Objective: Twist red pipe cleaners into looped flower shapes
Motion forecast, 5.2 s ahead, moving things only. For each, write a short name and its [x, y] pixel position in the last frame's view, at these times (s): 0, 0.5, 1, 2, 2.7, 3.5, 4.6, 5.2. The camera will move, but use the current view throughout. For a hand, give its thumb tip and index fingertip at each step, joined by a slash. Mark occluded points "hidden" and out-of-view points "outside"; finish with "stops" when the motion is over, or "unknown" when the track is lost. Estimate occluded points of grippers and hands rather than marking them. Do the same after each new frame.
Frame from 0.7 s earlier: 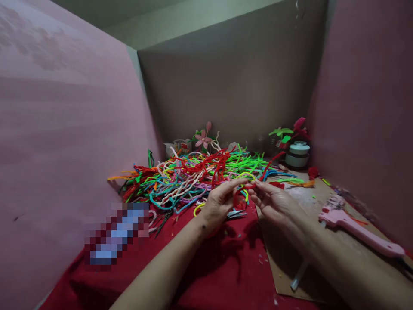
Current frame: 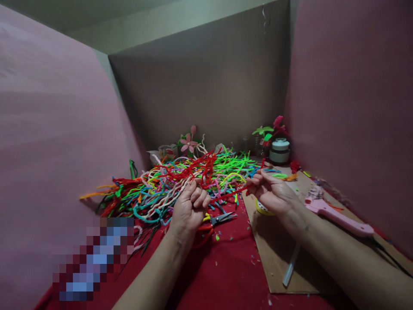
red pipe cleaner: [231, 194] [223, 206] [228, 235] [211, 216] [209, 221] [220, 201] [227, 207] [236, 215]
left hand: [197, 180]/[200, 181] [193, 179]/[194, 173] [225, 193]/[234, 191] [197, 179]/[201, 186] [197, 181]/[200, 187] [227, 202]/[220, 211] [230, 201]/[225, 210] [229, 212]/[230, 209]
right hand: [257, 172]/[261, 173] [245, 182]/[246, 185] [234, 193]/[233, 197] [220, 228]/[226, 233] [214, 229]/[215, 235] [225, 214]/[226, 218] [227, 211]/[229, 217] [232, 214]/[235, 222]

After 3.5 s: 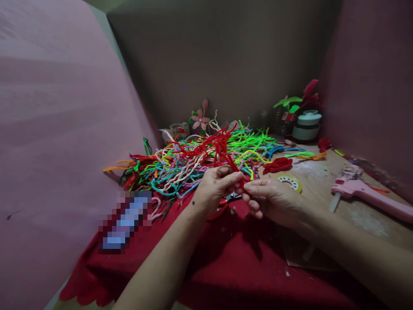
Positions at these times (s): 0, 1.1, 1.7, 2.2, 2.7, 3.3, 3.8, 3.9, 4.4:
red pipe cleaner: [237, 175] [244, 182] [254, 190] [243, 190] [254, 181] [243, 184] [240, 184] [241, 187] [247, 190]
left hand: [245, 176]/[237, 185] [248, 176]/[242, 185] [246, 187]/[247, 184] [244, 192]/[234, 196] [252, 187]/[248, 188] [237, 170]/[232, 181] [237, 175]/[233, 183] [240, 179]/[234, 186] [247, 183]/[243, 191]
right hand: [243, 188]/[243, 192] [244, 186]/[246, 192] [249, 189]/[252, 197] [253, 196]/[251, 203] [249, 189]/[255, 197] [249, 187]/[250, 196] [251, 187]/[249, 195] [255, 182]/[246, 182] [247, 188]/[249, 199]

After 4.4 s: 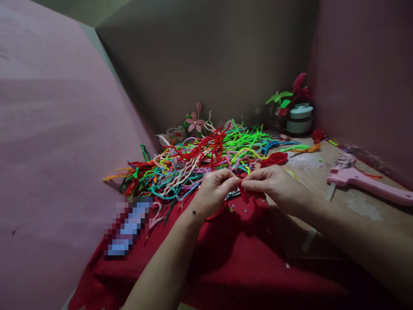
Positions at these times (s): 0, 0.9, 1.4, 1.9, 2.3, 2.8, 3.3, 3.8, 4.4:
red pipe cleaner: [242, 187] [242, 190] [244, 192] [247, 188] [248, 185] [252, 188] [254, 188] [257, 182] [257, 181]
left hand: [241, 180]/[238, 188] [242, 179]/[238, 187] [245, 179]/[244, 182] [251, 185]/[246, 180] [250, 185]/[248, 190] [253, 187]/[252, 196] [252, 185]/[251, 195] [252, 186]/[251, 180] [251, 188]/[260, 189]
right hand: [242, 185]/[245, 196] [241, 189]/[245, 198] [242, 190]/[243, 196] [243, 179]/[244, 186] [247, 172]/[250, 174] [246, 171]/[250, 175] [248, 172]/[252, 174] [253, 167]/[256, 169] [251, 171]/[252, 172]

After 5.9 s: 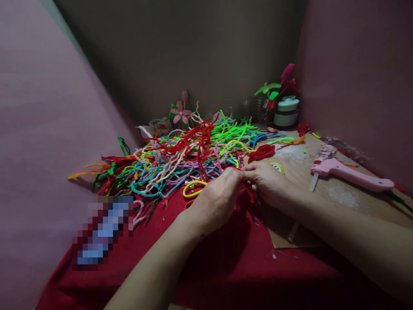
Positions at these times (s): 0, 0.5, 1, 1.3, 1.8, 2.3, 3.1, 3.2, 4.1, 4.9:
red pipe cleaner: [247, 186] [247, 190] [241, 181] [241, 181] [240, 177] [238, 169] [227, 161] [229, 161] [231, 161] [232, 164]
left hand: [239, 187]/[247, 184] [238, 190]/[245, 185] [245, 184]/[244, 184] [238, 193]/[244, 193] [240, 180]/[237, 180] [239, 176]/[235, 179] [230, 172]/[224, 172] [232, 174]/[227, 173] [236, 176]/[230, 173] [237, 177]/[232, 178]
right hand: [233, 178]/[242, 180] [234, 181]/[242, 182] [236, 169]/[240, 170] [238, 167]/[245, 169] [237, 164]/[243, 167] [233, 174]/[235, 171] [232, 171]/[237, 169] [233, 169]/[237, 167] [236, 173]/[235, 178] [235, 171]/[233, 169]

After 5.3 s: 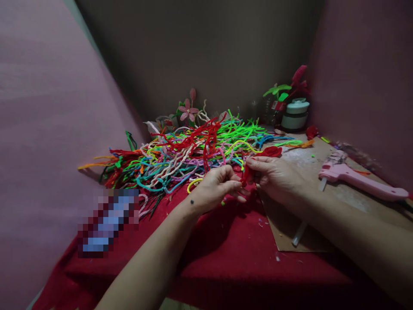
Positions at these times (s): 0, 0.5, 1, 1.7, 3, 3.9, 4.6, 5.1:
red pipe cleaner: [247, 173] [245, 173] [239, 167] [234, 172] [230, 179] [231, 169] [231, 176] [234, 173]
left hand: [247, 185]/[236, 183] [248, 182]/[243, 187] [241, 169]/[234, 174] [238, 177]/[239, 167] [232, 171]/[230, 178] [236, 174]/[230, 180] [232, 186]/[233, 187] [237, 181]/[234, 179]
right hand: [246, 161]/[249, 166] [243, 164]/[244, 172] [237, 173]/[243, 187] [234, 184]/[242, 195] [231, 186]/[234, 197] [234, 182]/[240, 190] [238, 183]/[235, 187] [237, 183]/[239, 190]

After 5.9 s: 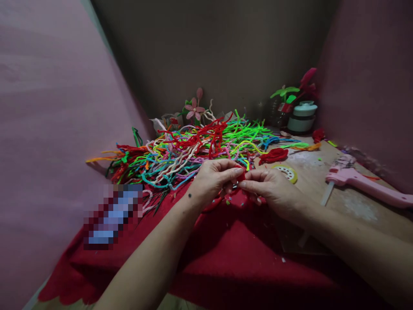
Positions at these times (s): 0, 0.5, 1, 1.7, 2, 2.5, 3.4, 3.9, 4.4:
red pipe cleaner: [241, 175] [240, 178] [241, 177] [247, 164] [249, 162] [249, 151] [248, 155] [242, 159] [242, 164]
left hand: [243, 171]/[242, 175] [243, 177]/[240, 183] [243, 171]/[239, 180] [245, 168]/[240, 177] [239, 178]/[239, 184] [228, 154]/[229, 166] [246, 165]/[245, 166] [239, 164]/[236, 177] [246, 169]/[244, 176]
right hand: [240, 183]/[246, 193] [238, 187]/[244, 198] [239, 185]/[249, 196] [245, 175]/[252, 185] [244, 170]/[255, 180] [243, 157]/[249, 164] [245, 161]/[249, 169] [247, 161]/[248, 168] [246, 161]/[248, 161]

